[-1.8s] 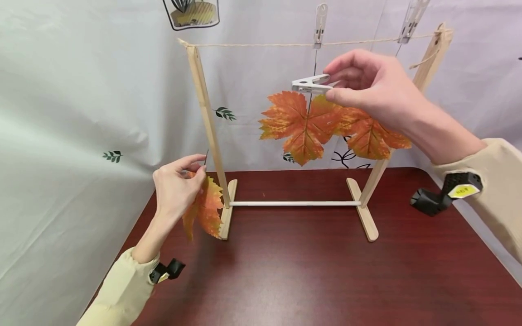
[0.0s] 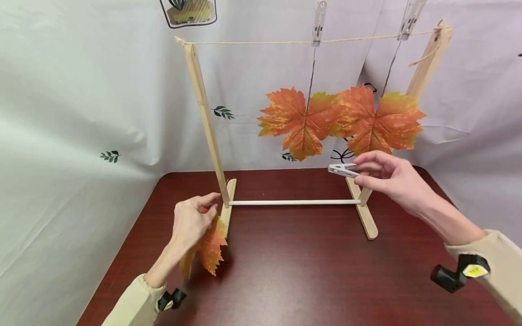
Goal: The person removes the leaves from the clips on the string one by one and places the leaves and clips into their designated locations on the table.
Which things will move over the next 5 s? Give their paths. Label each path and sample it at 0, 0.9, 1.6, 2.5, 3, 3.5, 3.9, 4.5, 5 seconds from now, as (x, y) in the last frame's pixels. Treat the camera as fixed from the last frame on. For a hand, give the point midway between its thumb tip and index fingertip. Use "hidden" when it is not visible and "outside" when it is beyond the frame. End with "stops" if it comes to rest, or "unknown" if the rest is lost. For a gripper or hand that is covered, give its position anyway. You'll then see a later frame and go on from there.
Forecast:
orange maple leaf: (209, 247) (209, 257) (211, 263) (208, 268) (205, 267) (205, 269) stops
white clothespin: (344, 170) (361, 197) (363, 214) (364, 227) (362, 233) (362, 240) (361, 241) stops
left hand: (209, 201) (212, 213) (218, 225) (222, 233) (224, 238) (227, 242) (227, 247) stops
right hand: (352, 174) (368, 203) (370, 222) (368, 234) (367, 239) (367, 244) stops

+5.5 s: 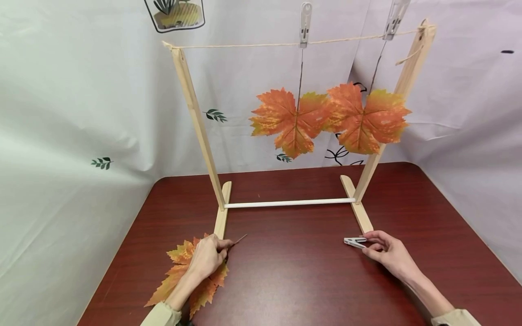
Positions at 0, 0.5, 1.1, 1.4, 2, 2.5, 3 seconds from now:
left hand: (222, 250) (223, 250) (221, 241) (223, 236) (240, 179) (264, 134) (268, 110)
right hand: (360, 246) (360, 246) (359, 247) (368, 238) (371, 179) (349, 139) (345, 94)

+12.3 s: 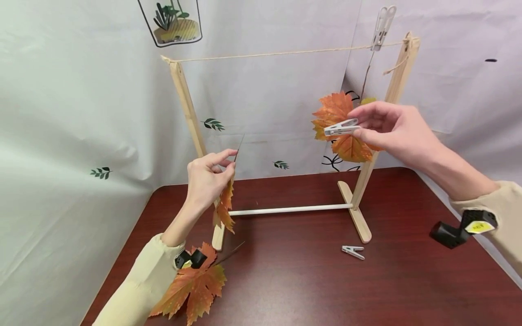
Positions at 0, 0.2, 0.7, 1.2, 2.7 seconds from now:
orange maple leaf: (225, 203) (221, 209) (214, 219) (204, 232) (186, 254)
white clothespin: (342, 128) (346, 133) (350, 146) (352, 160) (359, 200)
left hand: (228, 158) (225, 163) (220, 172) (211, 182) (197, 208)
right hand: (349, 125) (353, 132) (356, 146) (358, 162) (365, 204)

